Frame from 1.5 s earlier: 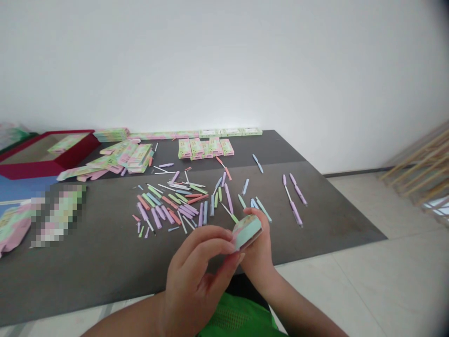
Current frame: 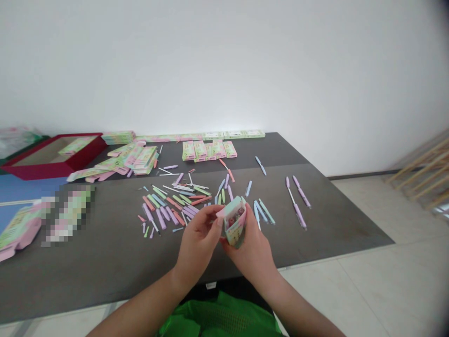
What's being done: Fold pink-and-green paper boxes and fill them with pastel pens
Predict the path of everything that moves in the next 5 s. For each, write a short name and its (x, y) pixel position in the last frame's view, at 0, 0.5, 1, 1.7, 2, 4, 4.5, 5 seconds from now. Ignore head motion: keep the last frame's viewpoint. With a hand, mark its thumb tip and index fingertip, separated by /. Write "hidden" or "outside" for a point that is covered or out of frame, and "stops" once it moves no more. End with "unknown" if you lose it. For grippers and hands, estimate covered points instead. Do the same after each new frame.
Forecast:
pink-and-green paper box: (234, 222) (231, 226) (232, 229) (235, 232) (234, 234) (86, 221) (91, 219) (92, 219)
left hand: (226, 217)/(227, 210) (230, 219)/(233, 208) (233, 220)/(236, 210) (229, 228)/(242, 213) (230, 233)/(237, 218) (86, 214)/(78, 224) (98, 212)/(84, 227) (138, 218)/(137, 199)
right hand: (226, 238)/(244, 205) (227, 241)/(237, 208) (231, 240)/(235, 212) (229, 244)/(239, 211) (231, 245)/(242, 210) unknown

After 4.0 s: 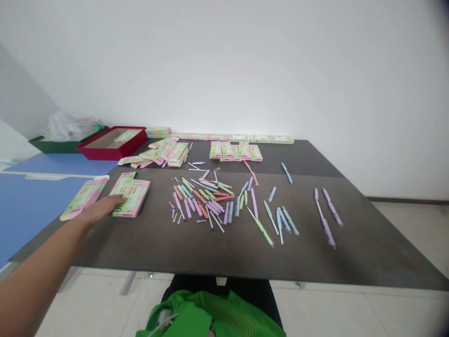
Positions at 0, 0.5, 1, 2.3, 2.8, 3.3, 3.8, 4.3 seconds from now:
purple pen with exposed white refill: (326, 225) (326, 225) (326, 225) (293, 223) (284, 219) (273, 213) stops
purple capped pen: (333, 207) (333, 207) (333, 207) (292, 195) (279, 196) stops
left hand: (133, 192)/(125, 199) (139, 192)/(127, 202) (171, 203)/(172, 186) (279, 255)/(283, 233) (207, 237)/(211, 218) (192, 236)/(197, 218) (175, 213)/(177, 198) (175, 219)/(180, 203)

